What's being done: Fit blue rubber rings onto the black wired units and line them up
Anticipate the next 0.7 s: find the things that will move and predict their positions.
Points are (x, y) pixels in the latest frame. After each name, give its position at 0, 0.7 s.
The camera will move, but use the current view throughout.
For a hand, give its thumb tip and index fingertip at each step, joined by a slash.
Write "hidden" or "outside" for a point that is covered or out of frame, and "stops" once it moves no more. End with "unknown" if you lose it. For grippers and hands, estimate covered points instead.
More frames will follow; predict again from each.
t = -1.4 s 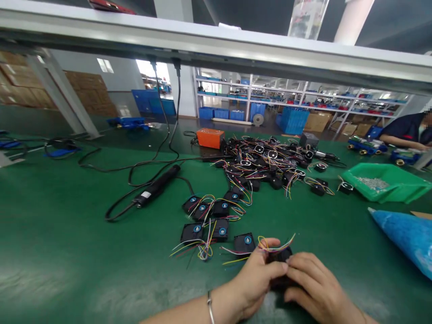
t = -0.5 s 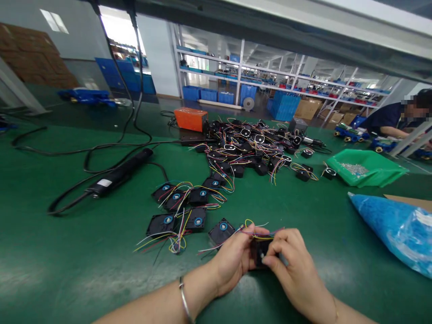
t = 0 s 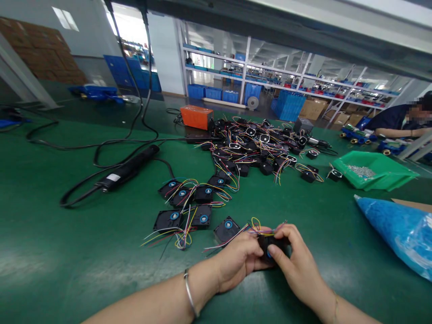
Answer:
left hand: (265, 257)/(275, 234) (271, 267)/(273, 237)

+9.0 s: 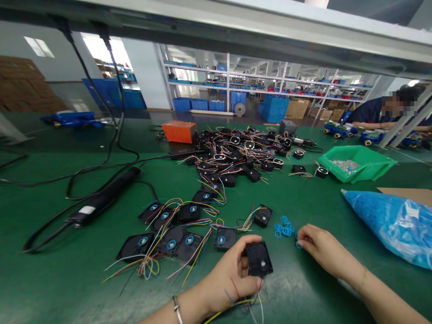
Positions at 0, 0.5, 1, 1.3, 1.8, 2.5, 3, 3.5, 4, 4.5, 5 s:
black wired unit: (259, 258) (259, 264) (259, 265) (259, 263) (256, 267) (227, 232) stops
black wired unit: (263, 215) (263, 215) (263, 215) (263, 215) (263, 215) (261, 222) (255, 273) (257, 275) (257, 274) (257, 274) (254, 279)
blue rubber ring: (298, 244) (264, 271) (265, 275) (264, 275) (262, 278) (226, 237) stops
left hand: (264, 291)/(259, 243) (271, 306)/(262, 248) (270, 291)/(263, 254) (270, 290)/(264, 256) (262, 279)/(262, 253) (255, 291)/(265, 273) (255, 266)/(248, 233) (263, 306)/(263, 256) (264, 305)/(263, 256) (264, 301)/(263, 255) (268, 312)/(262, 259)
right hand: (301, 241)/(301, 245) (271, 268)/(269, 275) (269, 273)/(268, 257) (269, 275)/(264, 254) (263, 284)/(261, 250) (260, 231)/(262, 205) (266, 293)/(258, 252) (282, 236)/(279, 237) (275, 284)/(270, 292) (272, 292)/(261, 281) (274, 316)/(256, 289)

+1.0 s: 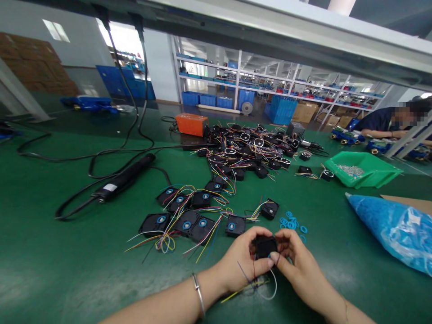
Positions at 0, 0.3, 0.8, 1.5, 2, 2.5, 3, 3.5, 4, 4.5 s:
black wired unit: (265, 248) (265, 247) (263, 250) (236, 219) stops
black wired unit: (269, 209) (269, 209) (269, 209) (269, 211) (264, 252) (265, 254) (265, 254) (266, 253) (262, 258) (251, 241)
blue rubber ring: (271, 257) (272, 256) (269, 258) (235, 222) stops
blue rubber ring: hidden hidden hidden hidden hidden hidden (269, 260) (269, 259) (265, 264) (254, 243)
left hand: (277, 268)/(270, 239) (278, 267)/(271, 240) (270, 258)/(270, 236) (262, 268)/(271, 255) (264, 247)/(256, 220) (268, 283)/(269, 241) (269, 282)/(269, 241) (269, 279)/(269, 240) (273, 287)/(269, 244) (258, 260)/(252, 231)
right hand: (275, 255)/(275, 241) (275, 256)/(271, 239) (269, 264)/(268, 236) (266, 220)/(270, 197) (271, 273)/(266, 237) (286, 227)/(283, 228) (279, 266)/(276, 270) (278, 271)/(268, 261) (278, 292)/(263, 268) (271, 272)/(262, 246)

